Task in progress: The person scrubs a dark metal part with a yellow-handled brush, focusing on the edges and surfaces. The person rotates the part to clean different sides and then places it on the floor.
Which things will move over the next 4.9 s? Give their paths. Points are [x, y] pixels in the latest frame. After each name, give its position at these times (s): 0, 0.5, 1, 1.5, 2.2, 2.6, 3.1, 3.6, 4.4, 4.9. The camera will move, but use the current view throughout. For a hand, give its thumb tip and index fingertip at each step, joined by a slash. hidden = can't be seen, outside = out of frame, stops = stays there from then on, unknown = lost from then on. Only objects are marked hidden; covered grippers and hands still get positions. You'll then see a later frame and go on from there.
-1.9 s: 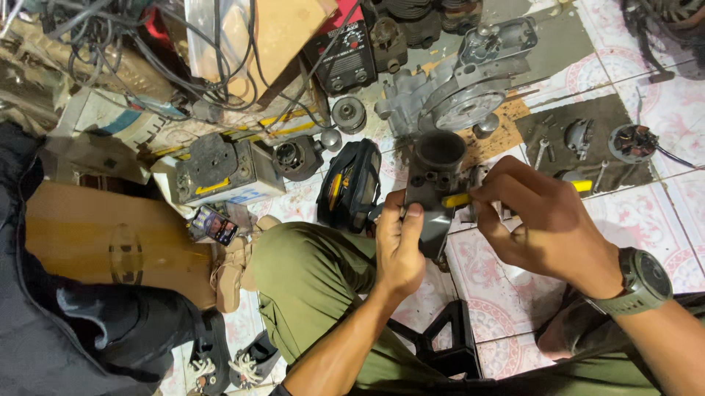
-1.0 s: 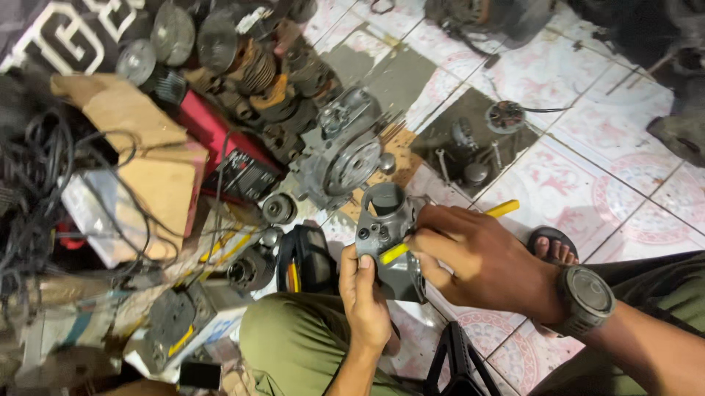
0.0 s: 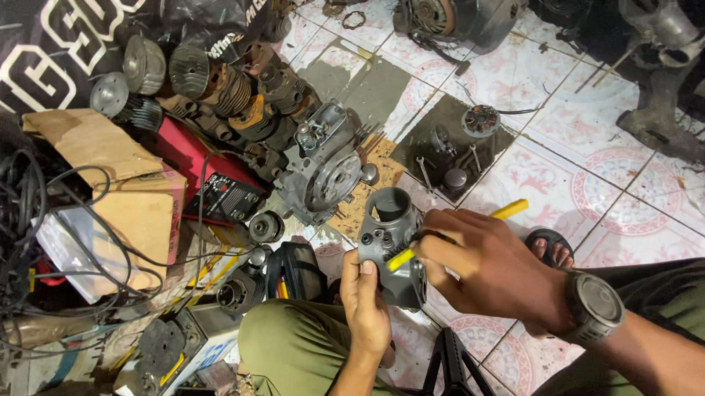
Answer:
yellow-handled brush: [457, 234] [469, 229] [464, 239] [462, 230] [464, 232] [458, 234] [460, 249] [469, 259] [472, 261] [465, 259]
left hand: [366, 266]/[377, 260] [373, 266]/[382, 256] [374, 267]/[386, 257] [365, 268]/[377, 254] [368, 271]/[376, 265] [368, 283]/[371, 280] [370, 292]/[372, 284] [369, 292]/[370, 287] stops
right hand: [426, 251]/[434, 259] [434, 246]/[438, 253] [433, 254]/[436, 258] [428, 247]/[438, 254] [428, 257]/[434, 257] [426, 255]/[431, 258] [430, 267]/[422, 261] [433, 274]/[427, 269] [435, 273]/[429, 270] [429, 273]/[433, 276]

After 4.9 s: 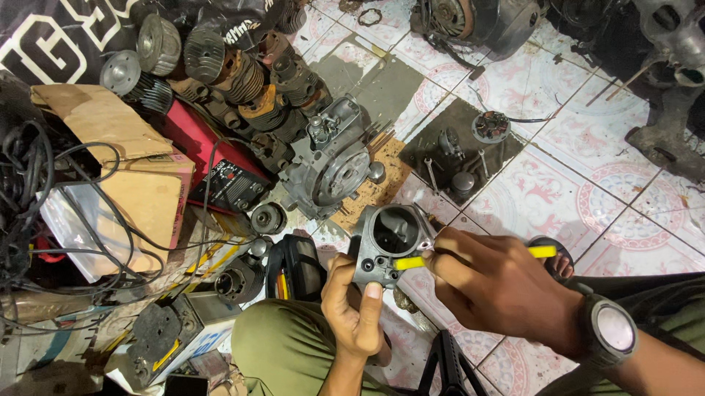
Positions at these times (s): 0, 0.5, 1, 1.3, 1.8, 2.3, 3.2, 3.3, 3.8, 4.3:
yellow-handled brush: [476, 257] [484, 247] [478, 255] [480, 256] [496, 253] [479, 252] [471, 250] [466, 254] [468, 256] [464, 243]
left hand: [374, 288]/[374, 281] [365, 286]/[368, 282] [375, 288]/[377, 282] [377, 288]/[378, 285] [373, 284]/[373, 281] [376, 284]/[378, 282] [369, 259]/[375, 255] [365, 250]/[380, 250] [376, 256]/[371, 231] [366, 252]/[368, 234]
right hand: [439, 270]/[443, 273] [448, 258]/[448, 266] [439, 270]/[443, 270] [442, 269]/[445, 270] [450, 264]/[453, 267] [437, 266]/[440, 264] [434, 256]/[437, 246] [429, 262]/[426, 248] [432, 261]/[433, 252] [432, 258]/[431, 251]

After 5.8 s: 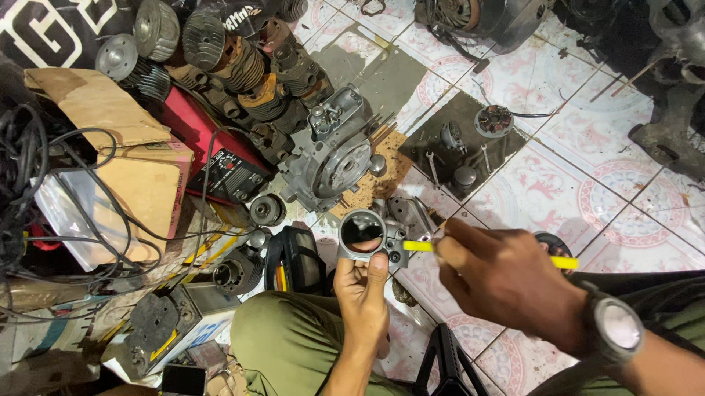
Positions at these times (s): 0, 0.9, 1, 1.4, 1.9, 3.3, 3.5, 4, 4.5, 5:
yellow-handled brush: [490, 254] [481, 248] [482, 247] [475, 250] [473, 252] [478, 248] [480, 250] [471, 249] [480, 241] [469, 255]
left hand: [381, 258]/[378, 243] [369, 263]/[367, 246] [368, 263]/[366, 248] [367, 263]/[365, 245] [373, 264]/[375, 244] [372, 265]/[374, 245] [379, 263]/[380, 248] [371, 262]/[372, 237] [369, 262]/[371, 234] [374, 257]/[377, 234]
right hand: [445, 257]/[450, 256] [439, 255]/[449, 261] [442, 258]/[445, 257] [437, 258]/[442, 263] [435, 260]/[442, 257] [438, 255]/[451, 260] [439, 256]/[456, 266] [434, 257]/[443, 263] [442, 249]/[452, 260] [431, 269]/[441, 275]

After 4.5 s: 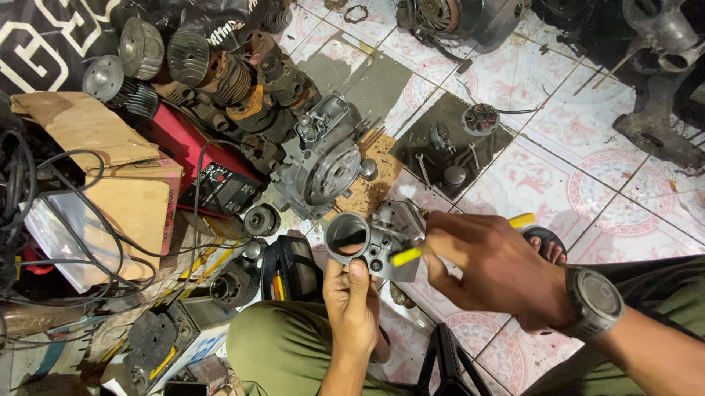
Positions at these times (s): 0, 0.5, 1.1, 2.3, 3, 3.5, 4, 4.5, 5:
gray metal engine housing: [374, 247] [379, 248] [385, 259] [391, 276] [385, 268] [383, 267] [382, 257] stops
yellow-handled brush: [462, 240] [452, 255] [448, 233] [453, 233] [448, 242] [454, 234] [445, 245] [454, 228] [441, 250]
left hand: [357, 267]/[359, 239] [362, 262]/[365, 239] [357, 256]/[366, 241] [354, 255]/[367, 241] [354, 257]/[368, 247] [350, 257]/[363, 243] [359, 257]/[371, 242] stops
right hand: [426, 251]/[436, 260] [415, 271]/[426, 276] [412, 258]/[416, 259] [423, 256]/[431, 263] [412, 267]/[418, 268] [421, 257]/[422, 257] [411, 277]/[415, 273] [421, 256]/[425, 257] [410, 277]/[412, 279]

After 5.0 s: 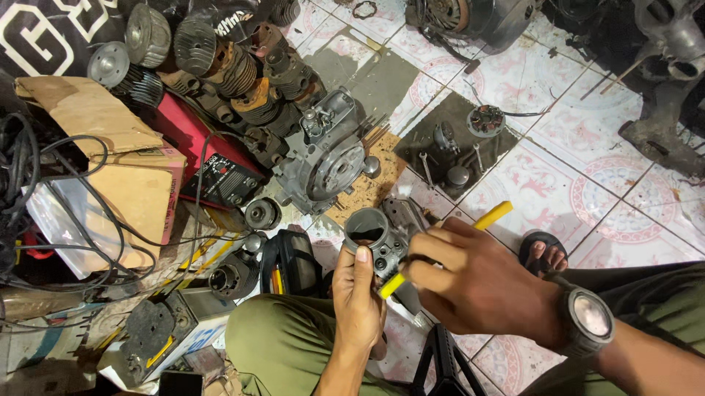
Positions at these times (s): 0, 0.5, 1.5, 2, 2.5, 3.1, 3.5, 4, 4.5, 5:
gray metal engine housing: [387, 257] [390, 262] [392, 265] [395, 268] [392, 266] [395, 270] stops
yellow-handled brush: [445, 250] [456, 233] [441, 247] [457, 225] [439, 244] [450, 228] [456, 223] [444, 246] [442, 252] [453, 235]
left hand: [363, 252]/[376, 237] [360, 250]/[359, 265] [357, 247]/[371, 248] [351, 247]/[354, 249] [347, 244]/[359, 234] [344, 244]/[361, 235] [344, 243]/[365, 230] stops
right hand: [413, 276]/[415, 278] [422, 264]/[421, 258] [410, 283]/[412, 282] [425, 255]/[425, 252] [406, 274]/[411, 278] [418, 262]/[413, 255] [426, 259]/[421, 251] [414, 284]/[421, 286] [408, 284]/[419, 292] [417, 276]/[423, 272]

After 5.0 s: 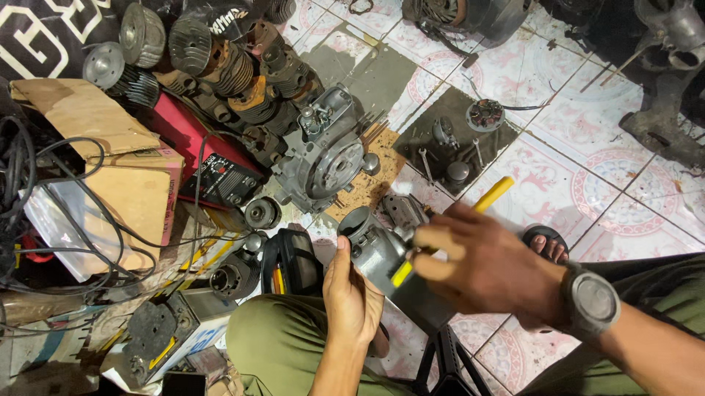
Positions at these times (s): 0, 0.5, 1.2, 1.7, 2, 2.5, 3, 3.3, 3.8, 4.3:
gray metal engine housing: [395, 268] [393, 266] [392, 268] [389, 264] [389, 263] [383, 261] [381, 261] [380, 260] [390, 269] [401, 263]
yellow-handled brush: [453, 231] [448, 239] [451, 230] [451, 232] [459, 221] [442, 244] [438, 250] [439, 249] [436, 222] [438, 213]
left hand: [341, 240]/[367, 227] [341, 241]/[362, 230] [338, 243]/[362, 227] [334, 243]/[357, 228] [328, 245]/[345, 229] [324, 243]/[343, 227] [320, 245]/[340, 227] [319, 245]/[338, 226] [325, 243]/[350, 225] [330, 242]/[354, 223]
right hand: [418, 273]/[423, 269] [413, 277]/[422, 281] [416, 268]/[422, 269] [417, 268]/[419, 276] [417, 269]/[423, 253] [410, 282]/[421, 286] [403, 280]/[415, 292] [404, 274]/[419, 290] [407, 234]/[414, 206] [410, 228]/[408, 226]

